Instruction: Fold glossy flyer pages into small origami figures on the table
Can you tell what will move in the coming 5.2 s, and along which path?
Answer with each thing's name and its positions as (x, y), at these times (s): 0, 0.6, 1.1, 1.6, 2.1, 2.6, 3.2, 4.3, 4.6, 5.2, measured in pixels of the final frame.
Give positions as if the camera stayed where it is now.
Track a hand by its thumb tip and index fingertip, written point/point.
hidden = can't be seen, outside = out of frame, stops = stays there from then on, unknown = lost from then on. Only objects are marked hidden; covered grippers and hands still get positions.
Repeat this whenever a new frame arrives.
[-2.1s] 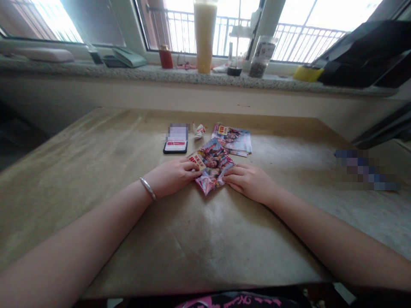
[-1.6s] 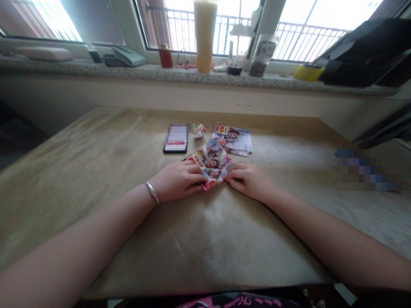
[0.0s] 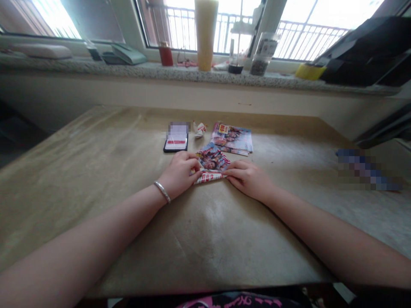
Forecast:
left hand: (201, 171)/(198, 172) (202, 169)/(198, 169) (202, 170)/(199, 172) (202, 169)/(198, 171) (200, 169)/(198, 169) (200, 178)/(205, 169) (201, 179)/(202, 170) (206, 178)/(210, 175) (208, 179)/(212, 174) (207, 177)/(214, 174)

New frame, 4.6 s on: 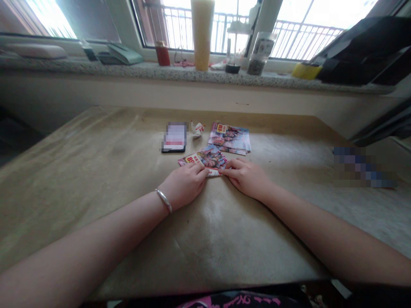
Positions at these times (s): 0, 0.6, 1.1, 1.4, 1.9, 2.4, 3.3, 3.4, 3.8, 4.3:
left hand: (205, 179)/(209, 174) (204, 178)/(212, 174) (209, 182)/(214, 173) (212, 186)/(216, 174) (213, 189)/(219, 174) (213, 188)/(219, 174) (215, 196)/(218, 175) stops
right hand: (227, 174)/(216, 172) (227, 174)/(221, 174) (229, 173)/(226, 171) (230, 174)/(226, 175) (230, 173)/(226, 175) (229, 175)/(220, 176) (238, 176)/(226, 176) (239, 175)/(227, 177) (246, 174)/(233, 176) (252, 172)/(239, 176)

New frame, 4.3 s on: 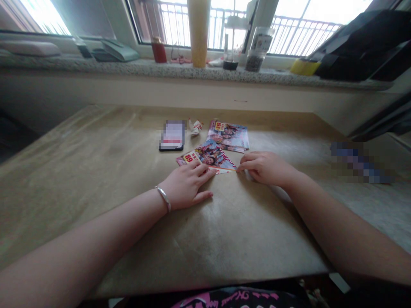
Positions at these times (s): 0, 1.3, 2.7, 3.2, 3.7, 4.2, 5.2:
left hand: (215, 195)/(216, 172) (215, 194)/(220, 172) (199, 179)/(205, 180) (189, 175)/(200, 182) (182, 175)/(193, 183) (177, 175)/(188, 185) (182, 175)/(187, 184)
right hand: (251, 169)/(237, 173) (231, 174)/(221, 174) (234, 174)/(221, 175) (234, 174)/(222, 175) (235, 174)/(222, 175) (235, 173)/(222, 175) (247, 166)/(241, 173)

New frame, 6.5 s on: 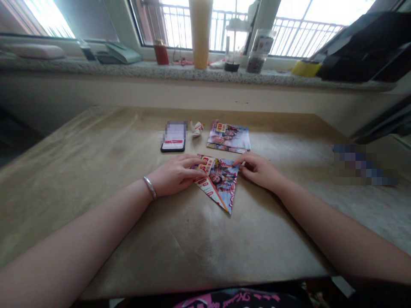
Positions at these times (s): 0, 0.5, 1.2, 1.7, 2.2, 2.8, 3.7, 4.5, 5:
partly folded glossy flyer page: (220, 178) (223, 158) (222, 165) (227, 164) (228, 166) (231, 166) (227, 164) stops
left hand: (196, 177)/(209, 177) (196, 173)/(207, 164) (200, 182)/(208, 173) (205, 189)/(212, 171) (201, 187)/(212, 173) (203, 188)/(212, 171) (204, 188)/(218, 174) (208, 185)/(218, 175) (209, 183)/(217, 176)
right hand: (241, 168)/(232, 167) (247, 155)/(240, 149) (233, 181)/(228, 184) (237, 170)/(238, 174) (236, 167)/(239, 170) (238, 167)/(242, 171) (228, 172)/(227, 169) (223, 169)/(227, 169) (223, 168)/(226, 169)

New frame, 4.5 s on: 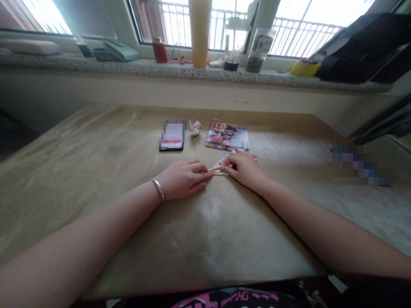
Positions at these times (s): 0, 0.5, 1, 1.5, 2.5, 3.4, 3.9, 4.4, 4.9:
left hand: (206, 184)/(216, 175) (207, 182)/(215, 175) (207, 180)/(216, 176) (205, 178)/(212, 176) (196, 177)/(205, 177) (200, 180)/(210, 176) (200, 179)/(211, 175) (202, 180)/(212, 175) (203, 182)/(211, 177)
right hand: (222, 168)/(225, 169) (222, 168)/(225, 168) (222, 168)/(225, 170) (222, 168)/(225, 169) (222, 168)/(225, 169) (224, 167)/(219, 171) (218, 177)/(207, 173) (225, 179)/(217, 176) (230, 178)/(220, 177)

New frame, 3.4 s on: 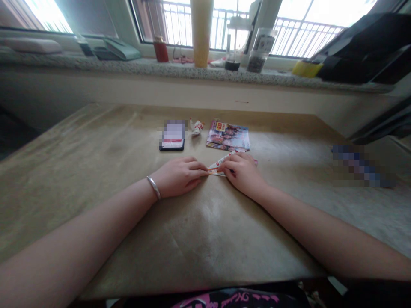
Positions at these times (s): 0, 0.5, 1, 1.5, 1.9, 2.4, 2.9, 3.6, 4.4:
left hand: (200, 180)/(210, 176) (201, 179)/(211, 175) (203, 180)/(212, 175) (204, 182)/(211, 177) (202, 183)/(211, 180) (200, 180)/(210, 180) (199, 180)/(207, 182) (195, 181)/(205, 183) (191, 182)/(202, 185)
right hand: (225, 167)/(219, 171) (218, 177)/(208, 173) (226, 179)/(217, 176) (231, 178)/(221, 177) (231, 176)/(221, 177) (234, 175)/(225, 177) (239, 173)/(231, 176) (250, 172)/(237, 176) (256, 170)/(245, 175)

